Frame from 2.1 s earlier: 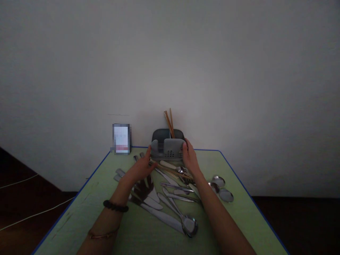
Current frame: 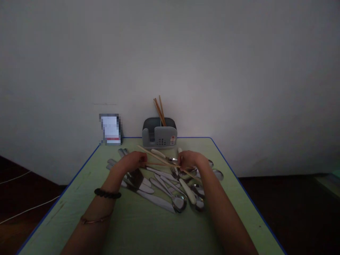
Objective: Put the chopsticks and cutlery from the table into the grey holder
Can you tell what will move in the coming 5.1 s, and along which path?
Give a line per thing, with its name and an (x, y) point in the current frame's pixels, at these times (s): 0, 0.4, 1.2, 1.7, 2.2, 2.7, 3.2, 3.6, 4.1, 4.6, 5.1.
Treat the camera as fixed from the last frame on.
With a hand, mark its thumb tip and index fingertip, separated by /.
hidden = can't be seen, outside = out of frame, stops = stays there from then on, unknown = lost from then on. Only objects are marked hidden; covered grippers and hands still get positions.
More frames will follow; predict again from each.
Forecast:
brown wooden chopstick: (166, 165) (164, 156) (164, 161) (166, 161) (167, 159) (169, 156) (174, 152) (176, 151) stops
left hand: (142, 164)/(145, 164) (147, 155)/(144, 160) (143, 164)/(142, 167) (145, 164)/(142, 169) (143, 164)/(144, 167) (150, 156)/(149, 160) (149, 151)/(150, 150) (154, 152)/(152, 151) (153, 152)/(151, 152) (153, 152)/(153, 154) (154, 154)/(152, 157)
right hand: (183, 170)/(179, 165) (178, 155)/(178, 161) (185, 165)/(182, 160) (188, 164)/(184, 163) (189, 161)/(185, 157) (176, 157)/(177, 160) (180, 153)/(181, 158) (174, 153)/(174, 157) (177, 154)/(177, 155) (175, 154)/(174, 156) (175, 155)/(174, 157)

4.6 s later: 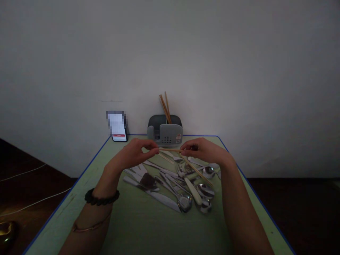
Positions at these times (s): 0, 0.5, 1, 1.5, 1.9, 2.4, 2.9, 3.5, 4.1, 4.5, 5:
brown wooden chopstick: (184, 151) (184, 152) (185, 152) (186, 153) (192, 154) stops
right hand: (181, 153)/(181, 155) (181, 153)/(180, 156) (180, 153)/(178, 156) (180, 154)/(178, 156) (175, 153)/(175, 158) stops

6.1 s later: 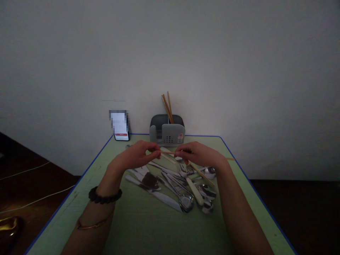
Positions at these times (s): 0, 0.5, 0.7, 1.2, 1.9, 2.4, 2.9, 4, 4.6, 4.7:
brown wooden chopstick: (195, 156) (195, 155) (196, 155) (192, 147) (189, 141) (172, 142) (182, 132) (176, 129) (209, 104) (192, 105)
left hand: (161, 153)/(160, 158) (161, 152)/(159, 158) (161, 153)/(158, 159) (160, 146)/(158, 148) (157, 140)/(158, 140) (161, 150)/(159, 158) (155, 151)/(156, 155) (147, 138)/(146, 145) (151, 134)/(151, 139) (151, 134)/(154, 136)
right hand: (177, 153)/(176, 159) (177, 153)/(177, 159) (177, 153)/(177, 159) (177, 147)/(176, 149) (179, 138)/(178, 142) (180, 131)/(184, 131) (197, 118)/(192, 124) (186, 124)/(182, 124) (216, 97)/(210, 100) (193, 99)/(191, 103)

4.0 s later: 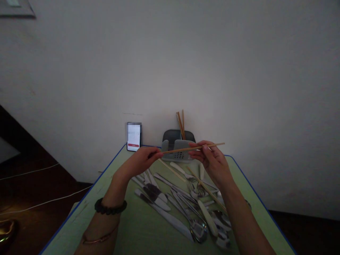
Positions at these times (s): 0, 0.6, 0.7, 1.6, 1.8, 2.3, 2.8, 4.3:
brown wooden chopstick: (191, 148) (227, 129) (209, 127) hidden hidden hidden hidden hidden
light bamboo chopstick: (206, 189) (206, 189) (206, 189) (206, 189) (206, 189) (197, 184) (189, 179) (177, 164)
left hand: (163, 154)/(159, 160) (165, 150)/(164, 155) (166, 150)/(167, 151) (166, 159)/(169, 149) (166, 158)/(165, 152) (178, 181)/(180, 170) (178, 176)/(178, 167) (164, 159)/(164, 161)
right hand: (203, 145)/(199, 144) (236, 124)/(228, 125) (212, 122)/(208, 125) (193, 136)/(190, 131) (196, 160)/(194, 151) (189, 180)/(185, 171) (187, 178)/(184, 174) (193, 172)/(192, 170)

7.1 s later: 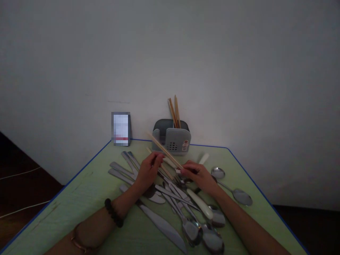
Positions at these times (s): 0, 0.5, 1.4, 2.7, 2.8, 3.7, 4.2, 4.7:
light bamboo chopstick: (166, 152) (206, 148) (217, 138) (177, 123) stops
left hand: (162, 155)/(163, 160) (166, 160)/(167, 164) (168, 161)/(169, 161) (164, 166)/(169, 164) (165, 167)/(168, 164) (165, 169)/(166, 169) stops
right hand: (181, 170)/(178, 172) (185, 167)/(187, 165) (213, 136)/(208, 138) (183, 162)/(181, 164) (182, 165)/(180, 167) (178, 169)/(177, 171) stops

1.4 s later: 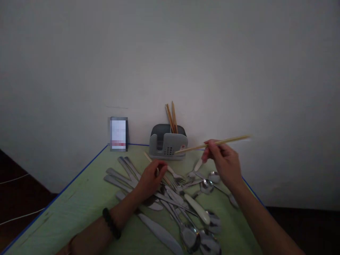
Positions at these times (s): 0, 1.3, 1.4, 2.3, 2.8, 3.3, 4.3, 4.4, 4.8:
light bamboo chopstick: (212, 145) (174, 128) stops
pale bamboo chopstick: (161, 175) (161, 175) (161, 175) (161, 175) (161, 176) (161, 175) (176, 165) (176, 166) (181, 165)
left hand: (166, 167)/(167, 167) (162, 171)/(166, 169) (162, 173)/(165, 169) (163, 174)/(163, 175) (164, 175)/(164, 176) (164, 175)/(164, 176) (163, 168)/(164, 168) stops
right hand: (209, 142)/(204, 144) (180, 167)/(178, 169) (179, 170)/(177, 172) (175, 174)/(175, 176) (176, 175)/(174, 176) (175, 173)/(174, 176) (183, 164)/(181, 163) (183, 164)/(181, 163) (197, 155)/(197, 158)

